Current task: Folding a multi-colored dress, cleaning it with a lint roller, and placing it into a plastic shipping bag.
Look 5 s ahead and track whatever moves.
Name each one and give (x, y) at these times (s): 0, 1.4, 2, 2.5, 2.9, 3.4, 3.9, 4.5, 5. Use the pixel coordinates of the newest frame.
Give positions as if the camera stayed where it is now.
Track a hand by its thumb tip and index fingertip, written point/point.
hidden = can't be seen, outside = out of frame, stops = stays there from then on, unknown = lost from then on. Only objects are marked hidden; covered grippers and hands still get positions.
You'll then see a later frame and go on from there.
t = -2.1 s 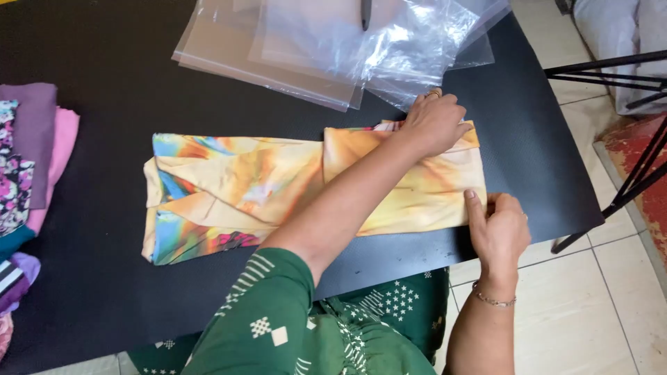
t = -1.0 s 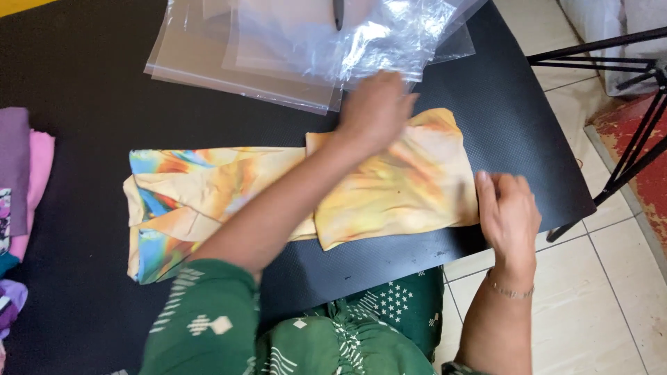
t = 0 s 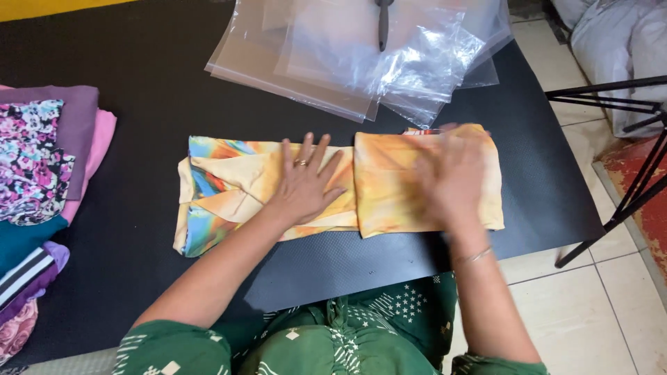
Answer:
yellow multi-colored dress: (349, 187) (343, 190) (341, 193) (341, 191) (341, 189) (340, 177) (335, 171) (344, 190) (344, 191)
left hand: (345, 189)/(340, 154) (354, 155)/(352, 150) (355, 158)/(351, 151) (353, 147)/(352, 143) (253, 162)/(244, 153) (212, 128)/(207, 125) (251, 131)/(242, 132) (341, 172)/(347, 149) (343, 173)/(349, 147)
right hand: (409, 160)/(439, 130) (338, 230)/(338, 221) (339, 241)/(343, 245) (340, 251)/(344, 255) (336, 236)/(344, 234) (316, 232)/(319, 198) (323, 205)/(319, 189) (346, 191)/(367, 168) (349, 197)/(358, 182)

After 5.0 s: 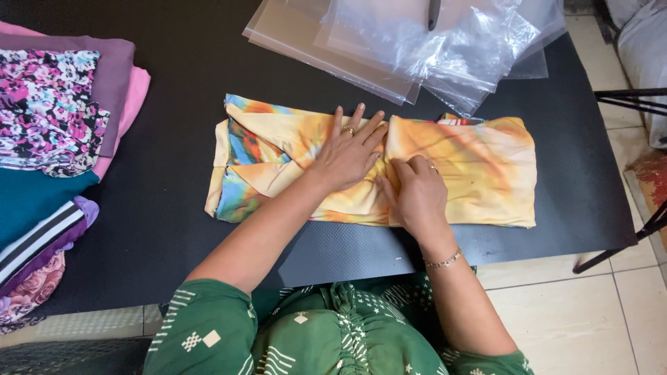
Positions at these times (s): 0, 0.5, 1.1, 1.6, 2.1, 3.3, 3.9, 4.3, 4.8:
yellow multi-colored dress: (377, 172) (379, 171) (421, 173) (338, 170) (300, 160) (297, 158) (295, 165) (307, 166) (304, 163)
left hand: (378, 154)/(386, 127) (417, 186)/(406, 138) (428, 113)/(395, 157) (387, 119)/(370, 112) (252, 118)/(256, 108) (235, 215)/(235, 208) (254, 194)/(243, 183) (289, 146)/(274, 112) (261, 117)/(249, 96)
right hand: (382, 179)/(392, 164) (515, 167)/(526, 195) (474, 142)/(497, 144) (395, 153)/(389, 138) (396, 140)/(394, 147) (361, 220)/(367, 209) (377, 177)/(382, 168) (346, 124)/(348, 117) (331, 105)/(332, 85)

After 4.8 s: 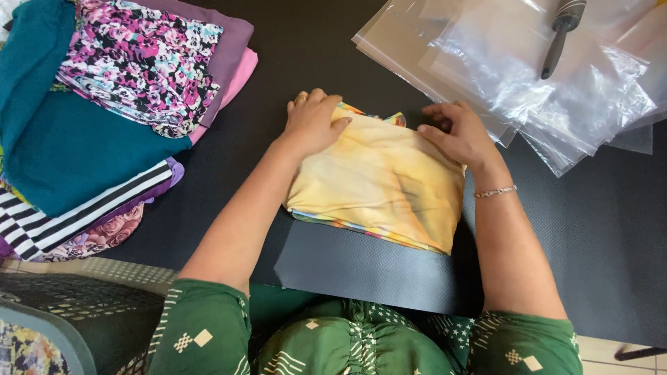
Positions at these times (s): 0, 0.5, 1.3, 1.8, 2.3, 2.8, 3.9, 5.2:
yellow multi-colored dress: (375, 179) (373, 178) (376, 181) (381, 171) (379, 179) (381, 177) (385, 178) (378, 196)
gray lint roller: (567, 18) (567, 18) (567, 18) (567, 18) (567, 18) (567, 18) (567, 18) (382, 180)
left hand: (347, 125)/(339, 102) (344, 120)/(342, 114) (368, 177)/(363, 126) (365, 154)/(362, 132) (361, 149)/(364, 128) (373, 199)/(369, 146) (368, 139)/(356, 114) (356, 146)/(350, 106)
right hand: (422, 131)/(427, 112) (398, 128)/(398, 136) (392, 115)/(405, 129) (353, 227)/(361, 202) (323, 221)/(327, 220) (400, 209)/(430, 173) (415, 173)/(433, 141) (413, 215)/(425, 208)

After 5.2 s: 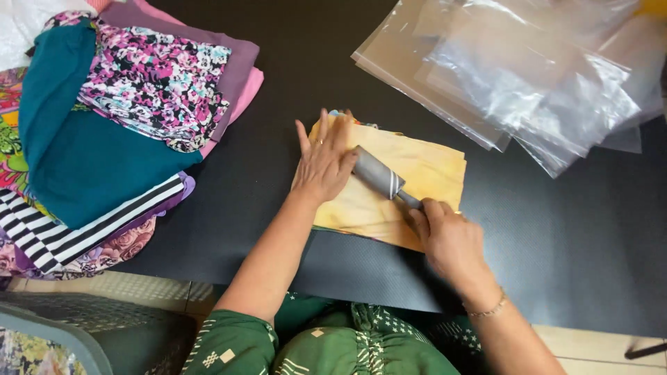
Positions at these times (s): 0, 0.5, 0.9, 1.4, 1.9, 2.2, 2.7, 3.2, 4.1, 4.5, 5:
yellow multi-colored dress: (380, 198) (382, 186) (383, 184) (371, 181) (376, 194) (370, 199) (373, 181) (376, 181) (374, 179) (381, 178) (381, 179)
gray lint roller: (386, 179) (475, 177) (518, 194) (402, 223) (500, 232) (340, 197) (376, 163) (417, 219) (377, 242) (368, 276) (507, 208)
left hand: (358, 151)/(351, 113) (365, 156)/(360, 130) (360, 153)/(359, 130) (358, 171)/(356, 147) (344, 173)/(328, 131) (328, 165)/(303, 128) (349, 163)/(340, 136) (347, 166)/(340, 141) (326, 150)/(337, 134) (339, 154)/(341, 137) (328, 133)/(306, 129)
right hand: (415, 215)/(426, 209) (484, 216)/(494, 221) (521, 223)/(531, 233) (415, 249)/(423, 241) (506, 251)/(519, 244) (381, 201)/(387, 187) (408, 179)/(413, 167) (441, 228)/(448, 215) (415, 244)/(416, 227) (410, 268)/(408, 250) (521, 219)/(525, 206)

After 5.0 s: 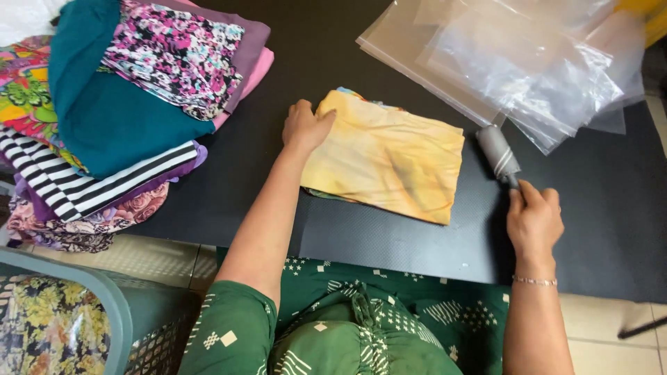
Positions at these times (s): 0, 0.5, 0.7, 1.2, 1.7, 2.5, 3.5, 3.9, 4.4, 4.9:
yellow multi-colored dress: (384, 156) (383, 161) (384, 162) (397, 62) (352, 145) (352, 139) (352, 140) (349, 141) (354, 146) (354, 147)
gray lint roller: (503, 161) (509, 137) stops
left hand: (334, 111)/(312, 110) (350, 110)/(312, 101) (351, 113)/(327, 109) (323, 70)/(308, 38) (266, 175)/(269, 171) (294, 174)/(278, 169) (279, 170)/(277, 164) (261, 176)/(260, 161) (328, 104)/(324, 93) (310, 94)/(313, 84)
right hand: (516, 193)/(519, 182) (449, 140)/(466, 140) (445, 143)/(457, 142) (495, 82)/(515, 76) (450, 187)/(443, 193) (390, 198)/(393, 191) (391, 199)/(396, 196) (392, 188)/(401, 183) (411, 114)/(413, 103) (412, 116)/(410, 111)

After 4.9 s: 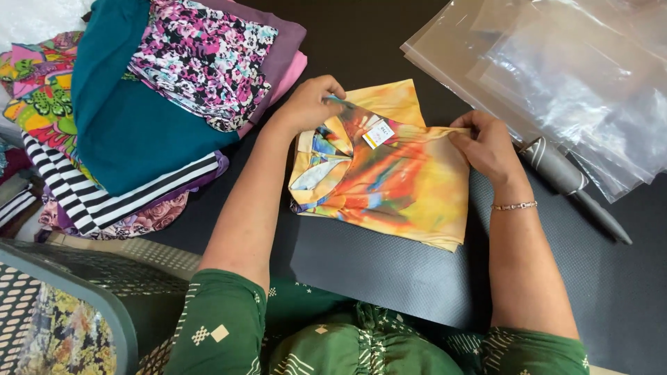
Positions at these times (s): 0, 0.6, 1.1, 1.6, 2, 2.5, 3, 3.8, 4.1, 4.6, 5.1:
left hand: (341, 108)/(345, 96) (336, 148)/(341, 139) (339, 122)/(345, 111) (337, 112)/(334, 98) (397, 109)/(404, 94) (425, 122)/(434, 118) (439, 114)/(431, 121) (326, 109)/(327, 97) (388, 150)/(388, 116) (381, 158)/(385, 122) (305, 193)/(291, 190)
right hand: (453, 141)/(451, 134) (391, 108)/(393, 76) (402, 106)/(408, 103) (421, 125)/(422, 122) (434, 147)/(440, 137) (445, 131)/(441, 129) (433, 133)/(440, 127) (425, 123)/(430, 120) (412, 137)/(419, 104) (393, 171)/(419, 131) (433, 238)/(442, 225)

